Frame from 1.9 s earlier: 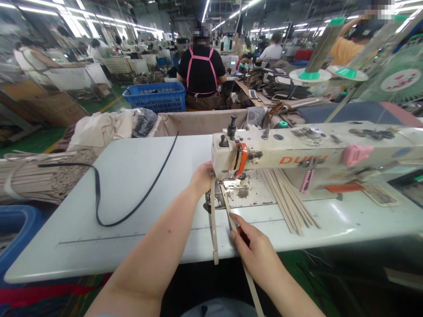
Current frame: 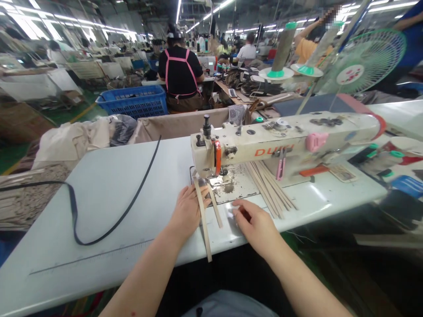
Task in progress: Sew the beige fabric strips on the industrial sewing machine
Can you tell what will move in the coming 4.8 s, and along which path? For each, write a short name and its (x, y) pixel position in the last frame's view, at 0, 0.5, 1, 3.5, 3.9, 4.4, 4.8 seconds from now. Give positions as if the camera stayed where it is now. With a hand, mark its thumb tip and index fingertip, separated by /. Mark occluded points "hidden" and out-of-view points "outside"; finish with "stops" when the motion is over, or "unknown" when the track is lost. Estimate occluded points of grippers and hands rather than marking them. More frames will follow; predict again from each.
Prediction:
beige fabric strip: (214, 204) (212, 195) hidden hidden hidden hidden hidden
beige fabric strip: hidden hidden (258, 179) (225, 230) (217, 211) (215, 205) (212, 195)
chain of beige fabric strips: (203, 217) (203, 217) (203, 217) (199, 216) (194, 218) (202, 217) (202, 217)
left hand: (206, 199)/(211, 190) (206, 198)/(210, 189) (208, 198)/(210, 188) (200, 171)/(202, 169) (194, 174)/(197, 187) (206, 198)/(211, 189) (205, 197)/(210, 189)
right hand: (236, 209)/(232, 204) (263, 190)/(264, 188) (264, 189)/(261, 183) (223, 221)/(216, 206) (222, 222)/(218, 205) (230, 214)/(227, 202) (263, 190)/(265, 188)

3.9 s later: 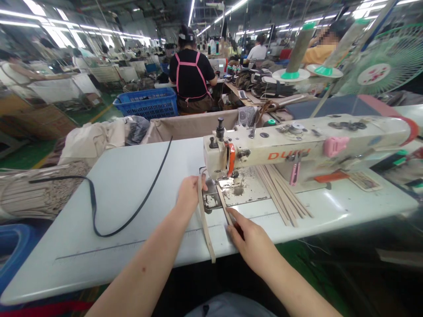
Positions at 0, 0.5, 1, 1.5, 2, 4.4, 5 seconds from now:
beige fabric strip: (227, 214) (224, 208) (221, 198) hidden hidden hidden hidden
beige fabric strip: hidden hidden hidden (268, 186) (266, 214) (271, 203) (271, 203)
chain of beige fabric strips: (204, 219) (212, 218) (212, 218) (212, 218) (212, 218) (187, 214) (219, 227)
left hand: (204, 175)/(206, 189) (216, 199)/(220, 191) (215, 199)/(220, 191) (217, 200)/(219, 191) (216, 200)/(219, 189) (195, 209)/(195, 215) (209, 210)/(213, 216)
right hand: (231, 224)/(227, 208) (240, 217)/(237, 205) (274, 195)/(276, 193) (271, 196)/(269, 190) (260, 207)/(260, 215) (294, 194)/(288, 189) (219, 214)/(214, 204)

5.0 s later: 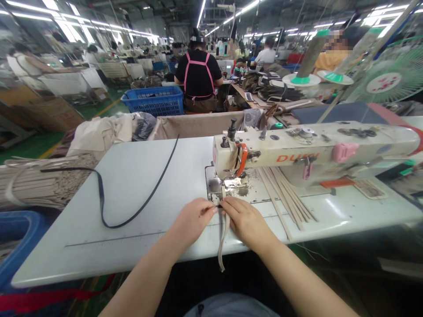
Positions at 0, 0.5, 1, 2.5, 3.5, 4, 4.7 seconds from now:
chain of beige fabric strips: (225, 225) (232, 223) (232, 221) (237, 230) (237, 229) (237, 234) (238, 230)
left hand: (215, 208)/(218, 214) (218, 199)/(226, 191) (217, 199)/(226, 190) (227, 207)/(231, 198) (226, 205)/(230, 197) (225, 205)/(230, 194) (228, 207)/(231, 202)
right hand: (225, 213)/(219, 203) (230, 209)/(223, 197) (229, 209)/(223, 197) (236, 258)/(235, 255) (240, 259)/(239, 273) (240, 265)/(239, 287) (236, 266)/(241, 270)

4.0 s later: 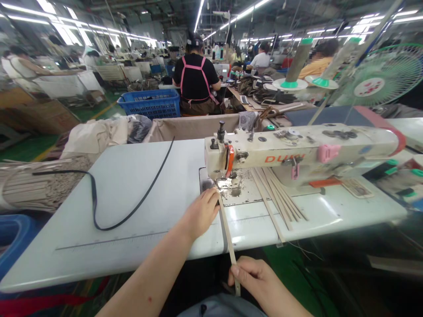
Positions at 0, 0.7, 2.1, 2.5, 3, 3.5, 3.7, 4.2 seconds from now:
right hand: (229, 264)/(229, 286) (226, 264)/(230, 269) (232, 260)/(227, 281) (232, 261)/(228, 283) (226, 261)/(225, 259) (231, 259)/(227, 275) stops

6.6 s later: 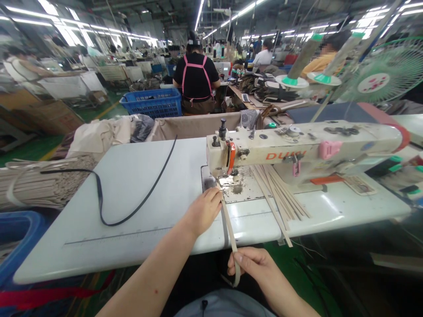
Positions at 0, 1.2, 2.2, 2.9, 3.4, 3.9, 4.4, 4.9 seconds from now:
right hand: (234, 250)/(229, 266) (228, 250)/(227, 257) (234, 251)/(229, 267) (229, 264)/(231, 273) (230, 237)/(224, 235) (232, 246)/(228, 253) (233, 245)/(229, 259) (232, 244)/(228, 258)

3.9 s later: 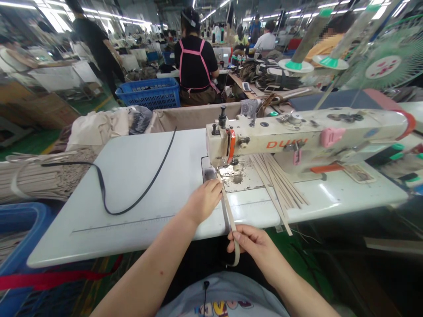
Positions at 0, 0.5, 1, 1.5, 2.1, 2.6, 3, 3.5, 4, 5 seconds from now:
chain of beige fabric strips: (231, 217) (231, 218) (230, 216) (228, 212) (229, 216) (230, 219) (231, 220) (232, 218) (232, 219) (225, 195)
right hand: (232, 231)/(229, 238) (233, 231)/(229, 243) (232, 230)/(229, 242) (226, 238)/(230, 245) (231, 233)/(230, 243) (231, 233)/(229, 243) (232, 230)/(230, 242) (234, 227)/(232, 240) (233, 228)/(232, 241) (231, 234)/(231, 245)

